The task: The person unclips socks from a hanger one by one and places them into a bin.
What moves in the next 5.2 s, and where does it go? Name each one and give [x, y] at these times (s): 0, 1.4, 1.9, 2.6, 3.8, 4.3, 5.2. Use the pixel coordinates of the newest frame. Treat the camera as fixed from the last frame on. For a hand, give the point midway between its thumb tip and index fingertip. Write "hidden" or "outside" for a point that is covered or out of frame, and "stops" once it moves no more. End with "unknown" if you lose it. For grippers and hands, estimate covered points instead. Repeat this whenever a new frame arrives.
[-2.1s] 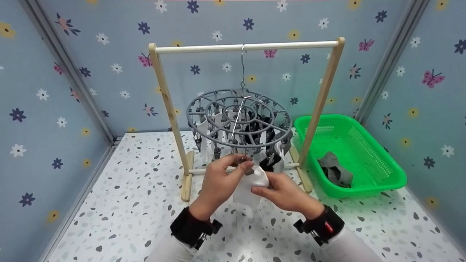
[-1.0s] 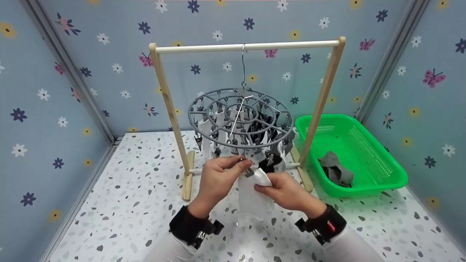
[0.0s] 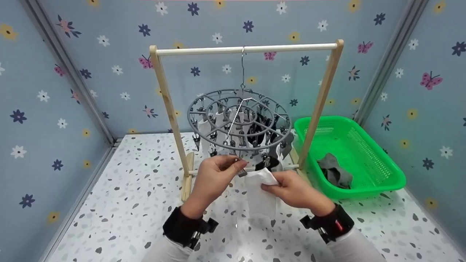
white sock: [260, 192] [286, 175] [320, 153] [343, 158] [328, 164] stops
left hand: [241, 159] [223, 143] [221, 141] [218, 140] [214, 136] [211, 134] [215, 137]
right hand: [258, 185] [285, 165] [320, 140] [342, 141] [314, 137] [276, 157] [252, 165]

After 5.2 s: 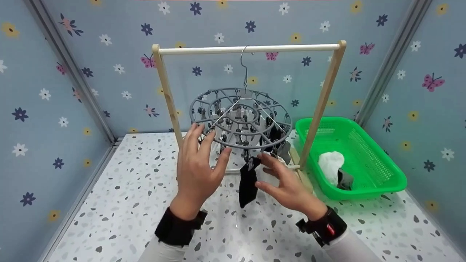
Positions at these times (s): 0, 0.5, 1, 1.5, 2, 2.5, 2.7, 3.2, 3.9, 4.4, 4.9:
black sock: [248, 183] [246, 182] [250, 187] [251, 189] [252, 192] [251, 192] [251, 193] [251, 193] [252, 194] [254, 194] [256, 196]
left hand: [217, 137] [218, 138] [217, 136] [235, 162] [246, 157] stops
right hand: [254, 165] [248, 171] [248, 180] [248, 180] [247, 182] [247, 183] [247, 183] [247, 184] [248, 183] [248, 184] [250, 186]

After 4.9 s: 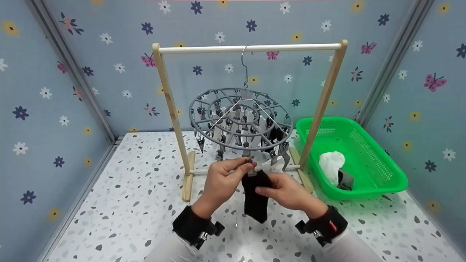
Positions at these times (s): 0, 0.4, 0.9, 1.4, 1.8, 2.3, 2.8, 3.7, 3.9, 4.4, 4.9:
black sock: [256, 196] [262, 196] [270, 190] [274, 185] [285, 180] [316, 163] [343, 157] [331, 167] stops
left hand: [248, 158] [248, 158] [242, 154] [235, 146] [235, 147] [233, 146] [234, 146] [231, 145] [230, 144] [226, 142] [222, 139]
right hand: [250, 186] [256, 187] [264, 181] [270, 176] [279, 169] [309, 147] [337, 141] [333, 145] [322, 143] [286, 161] [264, 178]

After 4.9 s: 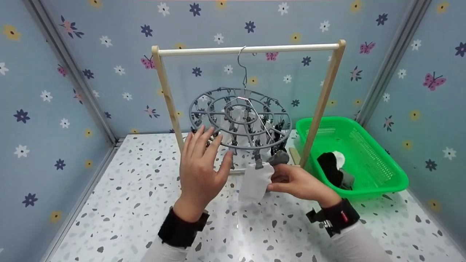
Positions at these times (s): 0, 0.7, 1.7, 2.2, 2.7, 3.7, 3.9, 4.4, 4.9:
white sock: [255, 183] [249, 186] [250, 193] [249, 195] [249, 194] [251, 195] [252, 195] [251, 196] [258, 195]
left hand: [221, 140] [225, 146] [246, 157] [248, 157] [249, 157] [249, 158] [248, 157] [246, 157] [244, 156]
right hand: [264, 179] [248, 176] [249, 183] [248, 184] [248, 186] [247, 185] [248, 185] [249, 187] [256, 190]

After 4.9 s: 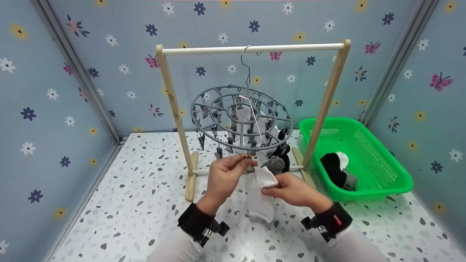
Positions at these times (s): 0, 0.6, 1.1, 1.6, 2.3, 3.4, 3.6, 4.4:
white sock: [261, 194] [269, 190] [276, 186] [287, 180] [317, 163] [334, 160] [335, 161] [336, 166]
left hand: [247, 156] [245, 154] [241, 154] [234, 145] [231, 143] [226, 141] [226, 141] [221, 139]
right hand: [259, 189] [266, 183] [273, 178] [284, 172] [314, 149] [328, 149] [328, 149] [332, 138]

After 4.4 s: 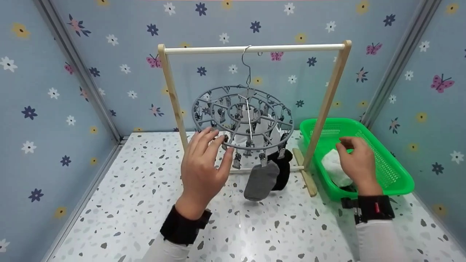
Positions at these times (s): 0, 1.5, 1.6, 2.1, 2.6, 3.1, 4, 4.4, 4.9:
gray sock: [261, 181] [263, 180] [263, 180] [262, 187] [256, 193] stops
left hand: [222, 139] [250, 161] [251, 162] [253, 160] [253, 155] [253, 155] [253, 158] stops
right hand: [332, 139] [261, 173] [261, 175] [259, 182] [256, 188] stops

